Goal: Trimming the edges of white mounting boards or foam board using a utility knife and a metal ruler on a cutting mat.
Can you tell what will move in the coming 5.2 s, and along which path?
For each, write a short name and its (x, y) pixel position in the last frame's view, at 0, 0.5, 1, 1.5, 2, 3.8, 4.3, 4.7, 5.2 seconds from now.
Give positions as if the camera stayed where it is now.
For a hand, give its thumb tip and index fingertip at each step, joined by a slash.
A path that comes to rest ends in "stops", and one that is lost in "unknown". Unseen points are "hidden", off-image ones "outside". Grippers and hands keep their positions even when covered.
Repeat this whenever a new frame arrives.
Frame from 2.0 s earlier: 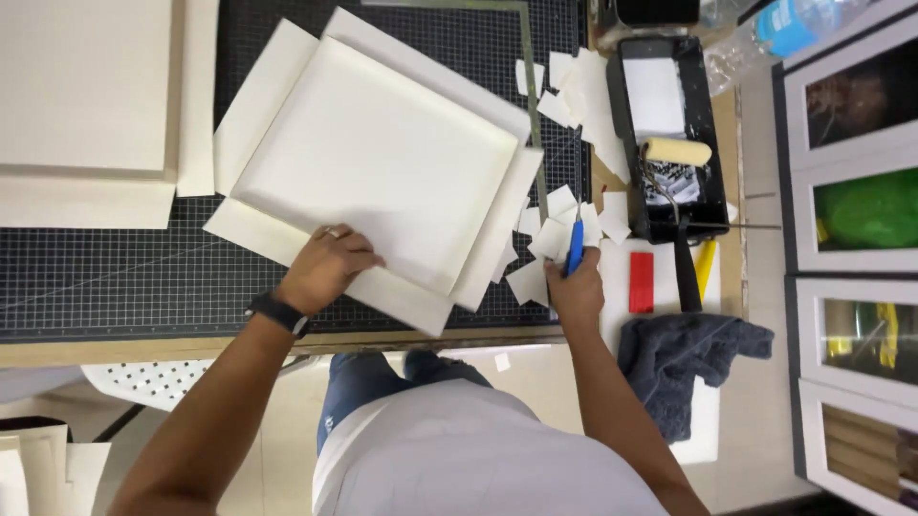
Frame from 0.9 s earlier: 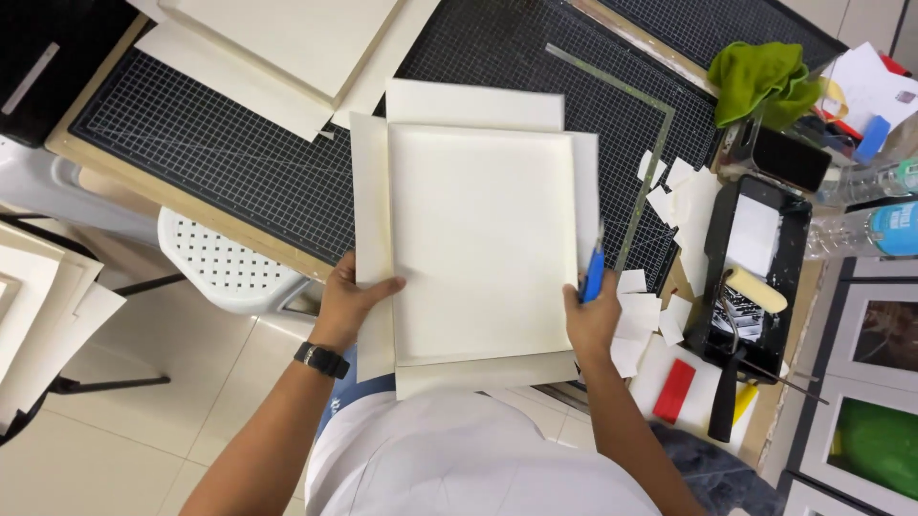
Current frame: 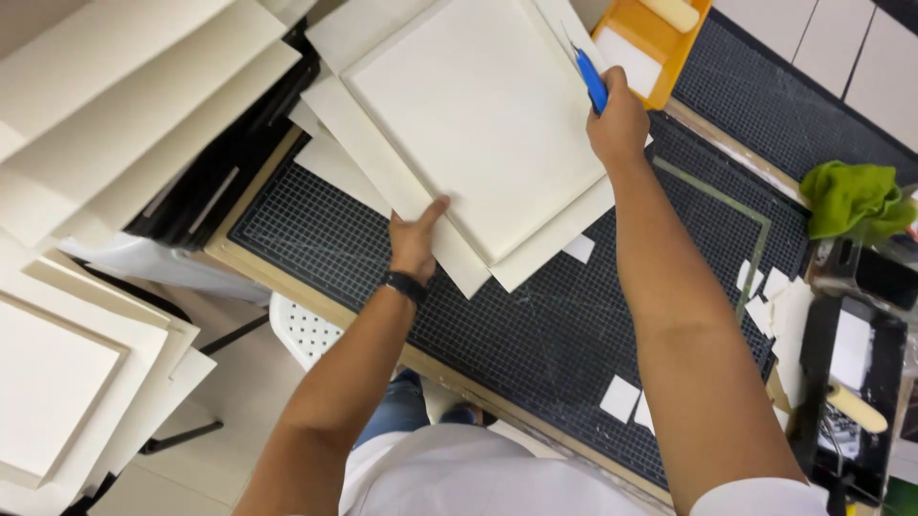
white board tray with notched flaps: (473, 122) (464, 103) (459, 90) (448, 87) (473, 112) stops
white board tray on wide backing sheet: hidden hidden hidden hidden hidden outside (122, 439) (326, 389) (638, 313)
blue utility knife: (591, 80) (562, 47) (563, 22) (573, 63) (590, 256) (557, 320) (648, 361) (588, 263) (698, 387)
small white square offcut: (578, 248) (578, 248) (578, 248) (578, 248) (578, 248) (578, 248) (578, 248) (582, 235) (719, 329)
left hand: (446, 197)/(418, 188) (456, 176)/(401, 203) (451, 163)/(392, 188) (433, 141)/(383, 165) (352, 250)/(314, 242) outside unknown
right hand: (600, 106)/(602, 91) (563, 77)/(565, 55) (565, 50)/(569, 31) (558, 81)/(565, 71) (557, 269)/(573, 260) (525, 330)/(550, 328) (628, 373)/(654, 364) (586, 284)/(594, 253) (695, 412)/(699, 378)

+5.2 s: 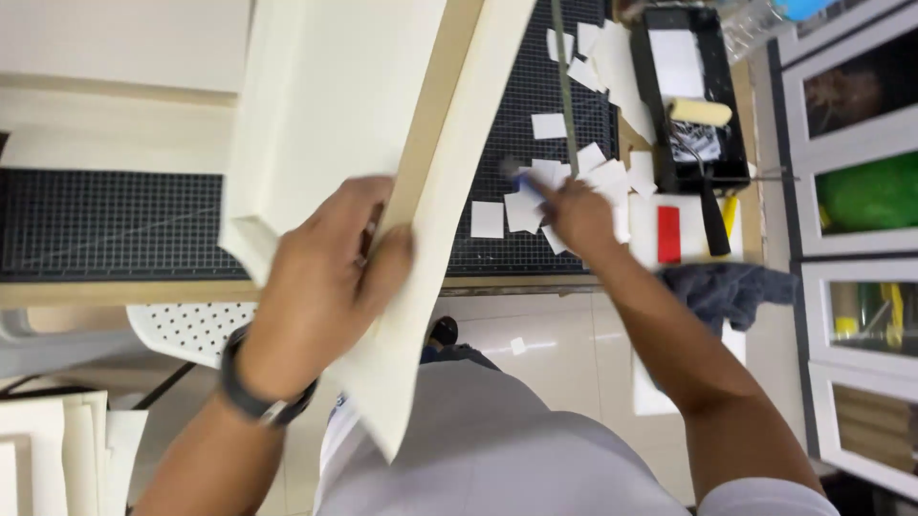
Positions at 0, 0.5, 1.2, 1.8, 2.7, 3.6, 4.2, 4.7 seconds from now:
white board tray on wide backing sheet: (359, 129) (430, 111) (383, 104) stops
blue utility knife: (531, 182) (624, 210) (597, 234) (608, 235) (648, 240) (682, 235) (669, 199) (663, 196)
L-shaped metal ruler: (565, 89) (565, 89) (565, 89) (565, 89) (575, 131) (597, 126) (596, 104) (591, 99)
small white square offcut: (548, 126) (548, 126) (548, 126) (548, 126) (551, 130) (566, 145) hidden hidden
pile of white paper scraps: (574, 193) (574, 193) (582, 194) (579, 198) (592, 200) (599, 195) (607, 177) (609, 182)
left hand: (395, 234)/(394, 205) (505, 177)/(505, 150) (549, 217)/(557, 163) (551, 224)/(551, 160) (556, 235)/(561, 148) (593, 224)/(580, 171) (600, 239)/(579, 182) (568, 200)/(584, 165)
right hand: (542, 207)/(525, 173) (599, 231)/(624, 223) (574, 256)/(601, 247) (570, 247)/(598, 246) (608, 250)/(633, 248) (628, 239)/(654, 233) (624, 198)/(647, 196) (619, 201)/(626, 189)

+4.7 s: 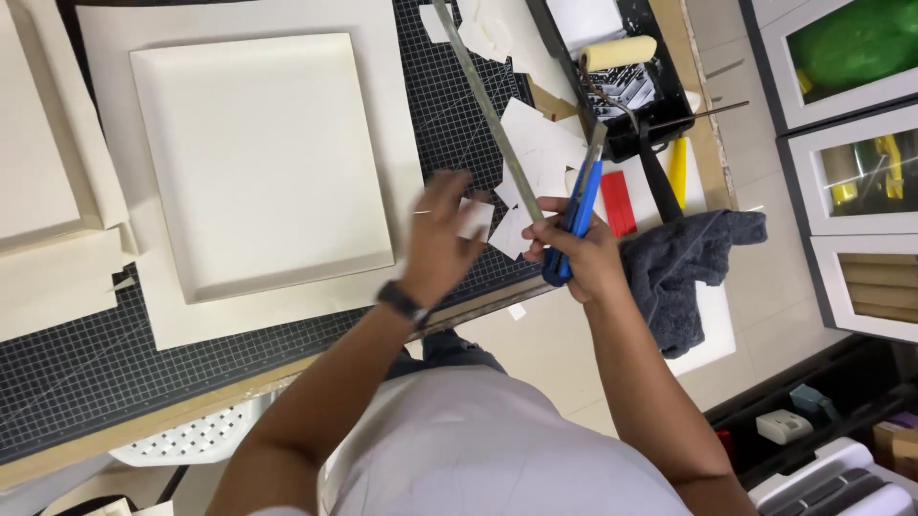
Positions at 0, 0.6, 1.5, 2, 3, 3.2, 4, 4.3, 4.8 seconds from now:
white board tray on wide backing sheet: (262, 165) (296, 137) (279, 129) stops
blue utility knife: (579, 208) (490, 254) (471, 262) (448, 283) (458, 307) (473, 273) (509, 226) (483, 232) (482, 233)
L-shaped metal ruler: (482, 97) (415, 126) (414, 128) (415, 131) (415, 131) (415, 131) (431, 125) (415, 122) (413, 117)
left hand: (484, 225)/(486, 189) (428, 197)/(409, 145) (422, 173)/(423, 183) (422, 174)/(420, 184) (421, 171)/(422, 180) (423, 174)/(421, 180) (285, 205)/(274, 182) (425, 268)/(431, 235) (349, 227)/(324, 186)
right hand: (532, 227)/(540, 204) (457, 274)/(468, 256) (447, 273)/(471, 263) (438, 298)/(450, 264) (454, 329)/(457, 292) (451, 290)/(477, 283) (465, 260)/(490, 235) (449, 257)/(470, 240) (447, 256)/(462, 230)

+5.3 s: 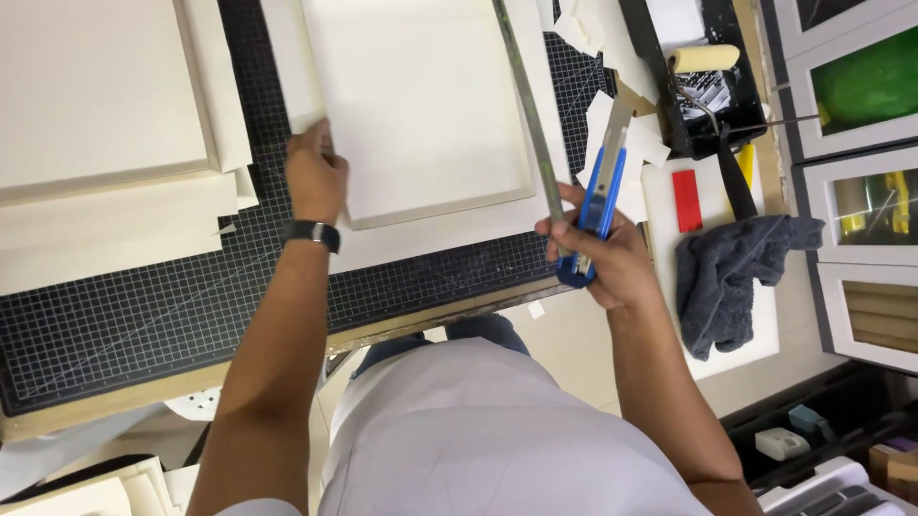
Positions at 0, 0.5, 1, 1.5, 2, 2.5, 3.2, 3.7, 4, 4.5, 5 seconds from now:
white board tray on wide backing sheet: (419, 93) (509, 83) (505, 89) (512, 101) stops
blue utility knife: (600, 201) (513, 261) (486, 270) (486, 266) (477, 284) (478, 275) (476, 278) (472, 276) (466, 264) (491, 304) (475, 261)
L-shaped metal ruler: (525, 93) (439, 128) (419, 130) (421, 136) stops
left hand: (338, 163)/(326, 125) (437, 159)/(423, 124) (431, 158)/(414, 137) (439, 212)/(422, 146) (444, 220)/(424, 148) (449, 219)/(423, 142) (448, 220)/(422, 141) (449, 221)/(421, 143) (447, 222)/(422, 143) (449, 222)/(423, 140) (461, 302)/(452, 263)
right hand: (555, 231)/(558, 193) (475, 290)/(484, 254) (455, 295)/(469, 272) (459, 295)/(482, 277) (472, 303)/(485, 261) (467, 296)/(484, 254) (466, 303)/(480, 256) (465, 299)/(476, 252) (466, 299)/(472, 249) (488, 334)/(493, 283) (460, 287)/(475, 264)

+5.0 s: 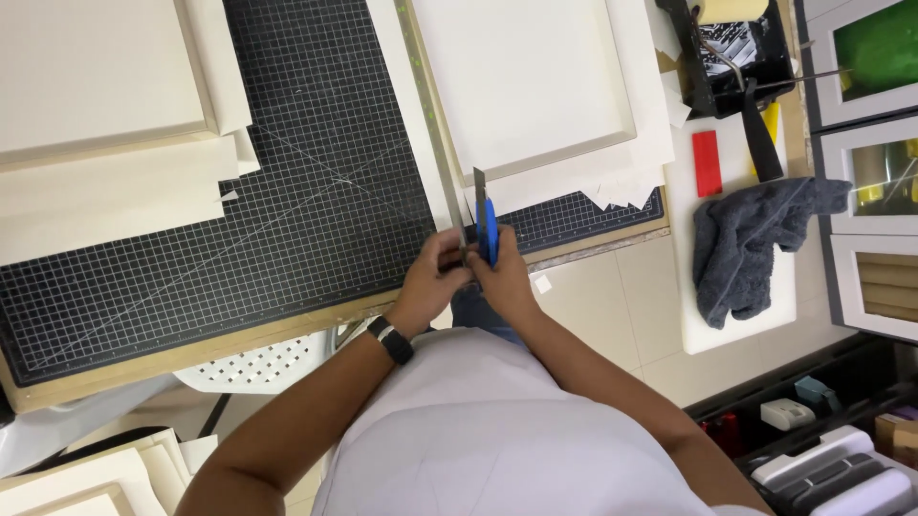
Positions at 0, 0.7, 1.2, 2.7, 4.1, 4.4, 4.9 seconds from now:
white board tray on wide backing sheet: (524, 54) (515, 47) (456, 84) (401, 78) stops
blue utility knife: (486, 229) (575, 198) (672, 225) (575, 212) (582, 222) (567, 218) (556, 213)
L-shaped metal ruler: (429, 103) (479, 91) (602, 81) (556, 191) (550, 212) stops
left hand: (473, 271)/(463, 232) (464, 170)/(480, 163) (499, 224)/(499, 222) (535, 154)/(549, 140) (538, 198)/(538, 186) stops
right hand: (471, 256)/(486, 232) (540, 242)/(533, 187) (623, 264)/(631, 212) (551, 232)/(574, 218) (560, 239)/(591, 211) (559, 235)/(578, 194) (550, 235)/(566, 191)

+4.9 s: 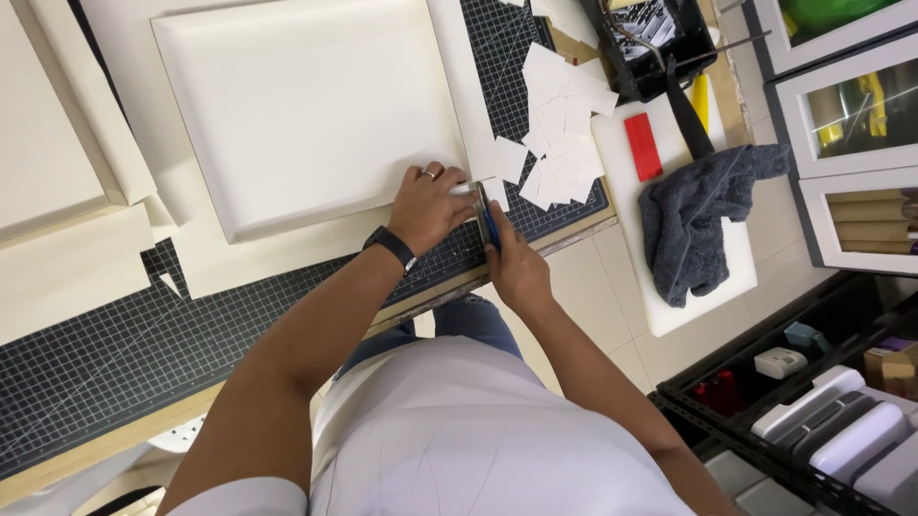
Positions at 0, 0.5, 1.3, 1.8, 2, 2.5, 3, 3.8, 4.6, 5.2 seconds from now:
blue utility knife: (491, 225) (510, 268) (532, 69) (488, 3) outside outside outside (454, 33) (505, 193) (530, 239)
left hand: (474, 211)/(467, 204) (474, 209)/(466, 205) (406, 19)/outside outside outside outside outside outside (394, 19)/outside (334, 246)/(343, 233)
right hand: (489, 248)/(496, 203) (507, 295)/(510, 247) (509, 95)/(526, 86) (463, 30)/(470, 3) (456, 16)/outside (445, 7)/outside outside (457, 67)/(456, 14) (471, 212)/(503, 202) (510, 257)/(533, 247)

